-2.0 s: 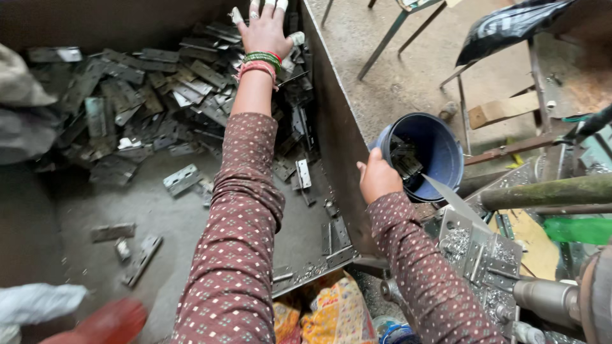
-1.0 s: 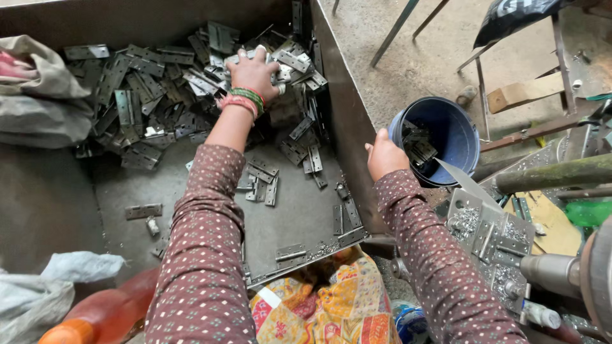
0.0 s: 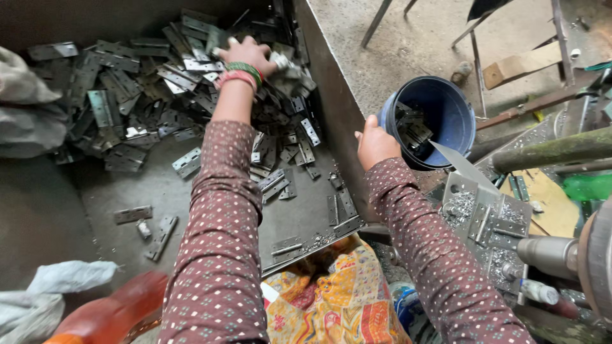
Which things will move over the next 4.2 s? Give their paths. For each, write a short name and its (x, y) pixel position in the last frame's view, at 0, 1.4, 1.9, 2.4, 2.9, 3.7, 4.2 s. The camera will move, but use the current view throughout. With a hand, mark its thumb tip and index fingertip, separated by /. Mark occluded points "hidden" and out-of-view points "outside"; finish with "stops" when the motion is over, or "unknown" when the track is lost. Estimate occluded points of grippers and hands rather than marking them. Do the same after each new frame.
left hand: (279, 62)/(268, 52) (282, 148)/(274, 134) (311, 121)/(310, 99) (271, 172)/(265, 160) (208, 115)/(182, 99) (270, 130)/(250, 108) (315, 144)/(318, 129)

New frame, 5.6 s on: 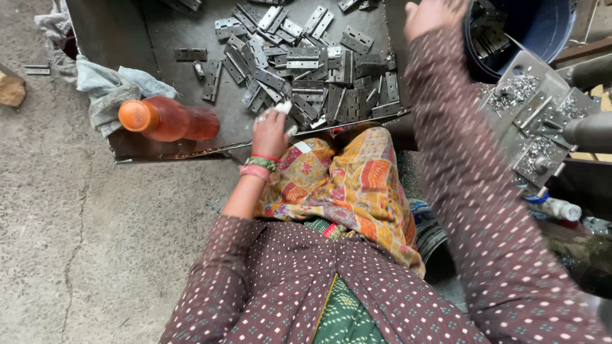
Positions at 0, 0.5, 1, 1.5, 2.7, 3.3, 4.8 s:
orange patterned cloth: (339, 189) (339, 189) (339, 189) (339, 189) (382, 198) (386, 196) (324, 203)
steel machine lever: hidden (494, 212) (468, 180) (453, 165) (499, 220) stops
steel hinge: hidden (275, 95) (356, 119) hidden (503, 157) stops
left hand: (287, 131)/(283, 109) (277, 100)/(282, 90) (339, 107)/(341, 97) (446, 148)/(473, 137) (280, 195)/(290, 178) (263, 177)/(270, 167) (300, 222)/(303, 199)

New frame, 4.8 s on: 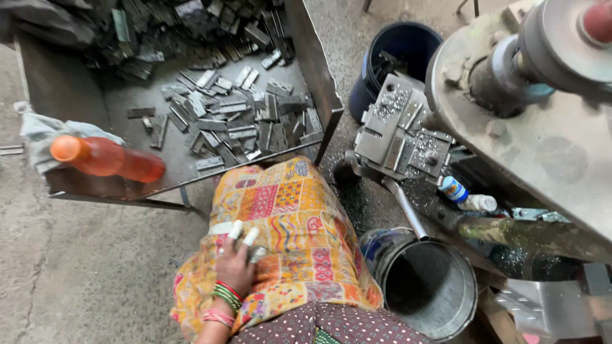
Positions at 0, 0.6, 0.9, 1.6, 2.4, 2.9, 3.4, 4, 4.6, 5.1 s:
orange patterned cloth: (282, 239) (288, 234) (294, 243) stops
steel machine lever: (405, 207) (405, 207) (405, 207) (405, 207) (387, 206) (383, 210) (380, 215) (377, 215) (374, 217) (392, 209)
steel hinge: (395, 153) (395, 153) (395, 153) (395, 153) (393, 134) (400, 125) (401, 127) (403, 121) (407, 114) (394, 162)
left hand: (252, 256)/(252, 231) (250, 249)/(242, 228) (240, 248)/(232, 226) (321, 206)/(323, 181) (386, 148)/(385, 140) (389, 144)/(390, 136) (389, 146)/(389, 139) (386, 145)/(386, 140) (387, 134)/(386, 134) (379, 175)/(383, 163)
right hand: (357, 286)/(361, 262) (366, 277)/(373, 255) (352, 305)/(353, 289) (432, 236)/(435, 231) (372, 215)/(388, 211) (370, 225)/(386, 221) (369, 225)/(385, 220) (366, 226)/(380, 222) (362, 226)/(377, 222) (385, 209)/(403, 200)

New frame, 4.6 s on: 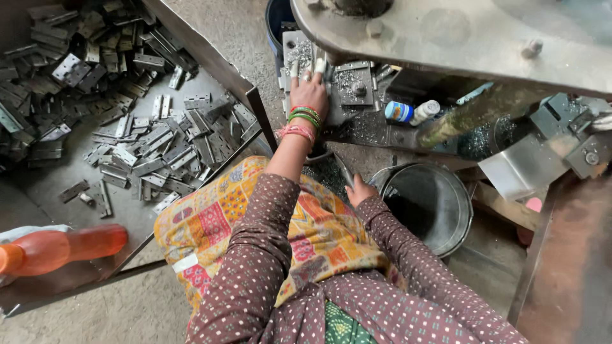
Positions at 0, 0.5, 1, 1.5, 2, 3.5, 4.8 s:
steel machine lever: (344, 172) (346, 153) (346, 153) (348, 155) (349, 158) (349, 174) (353, 152)
steel hinge: (322, 65) (330, 113) (323, 93) (331, 103) (326, 91) (322, 68) (319, 58)
left hand: (319, 94)/(319, 94) (328, 133)/(327, 121) (324, 102)/(320, 93) (335, 127)/(326, 117) (324, 106)/(323, 103) (326, 94)/(326, 93) (240, 131)/(246, 120)
right hand: (344, 187)/(355, 177) (352, 161)/(363, 144) (354, 160)/(363, 146) (355, 161)/(362, 148) (349, 169)/(360, 154) (346, 180)/(357, 172) (359, 165)/(370, 153)

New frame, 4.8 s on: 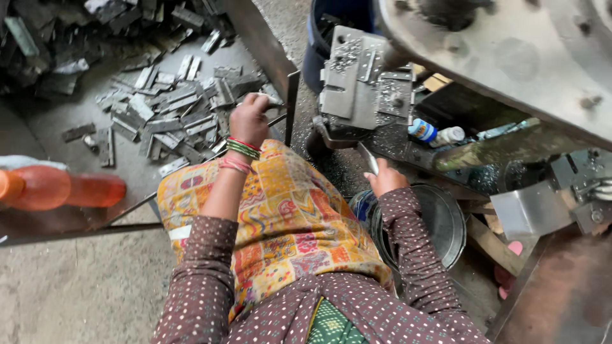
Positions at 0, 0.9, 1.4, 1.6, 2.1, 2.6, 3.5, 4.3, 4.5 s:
steel machine lever: (369, 160) (359, 157) (360, 159) (358, 162) (358, 162) (355, 171) (361, 161) stops
steel hinge: (268, 101) (360, 94) (359, 89) (359, 88) (357, 82) (356, 78) (350, 115) (331, 89) (355, 106)
left hand: (263, 112)/(272, 103) (354, 109)/(351, 105) (354, 104)/(353, 105) (352, 104)/(350, 103) (353, 102)/(354, 101) (351, 101)/(350, 103) (346, 131)/(347, 117) (343, 109)/(324, 102) (356, 130)/(350, 116)
right hand: (367, 174)/(381, 164) (357, 173)/(372, 164) (358, 174)/(373, 166) (356, 180)/(369, 171) (353, 184)/(369, 177) (351, 188)/(366, 179) (370, 163)/(381, 155) (370, 165)/(377, 160) (371, 165)/(377, 160)

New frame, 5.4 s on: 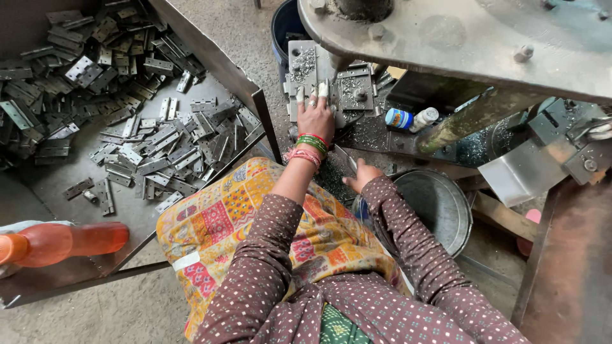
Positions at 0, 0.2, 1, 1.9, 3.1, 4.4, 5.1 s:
steel machine lever: (348, 161) (346, 175) (347, 175) (352, 162) (351, 162) (356, 175) (369, 161)
steel hinge: (328, 93) (325, 91) (326, 82) (324, 73) stops
left hand: (327, 112)/(326, 110) (326, 111)/(325, 108) (327, 110)/(325, 110) (327, 99)/(328, 98) (324, 93)/(326, 95) (322, 113)/(321, 107) (237, 151)/(229, 142)
right hand: (345, 183)/(362, 169) (346, 188)/(358, 178) (345, 190)/(357, 180) (351, 182)/(363, 172) (349, 181)/(363, 172) (352, 187)/(365, 175) (369, 177)/(380, 161)

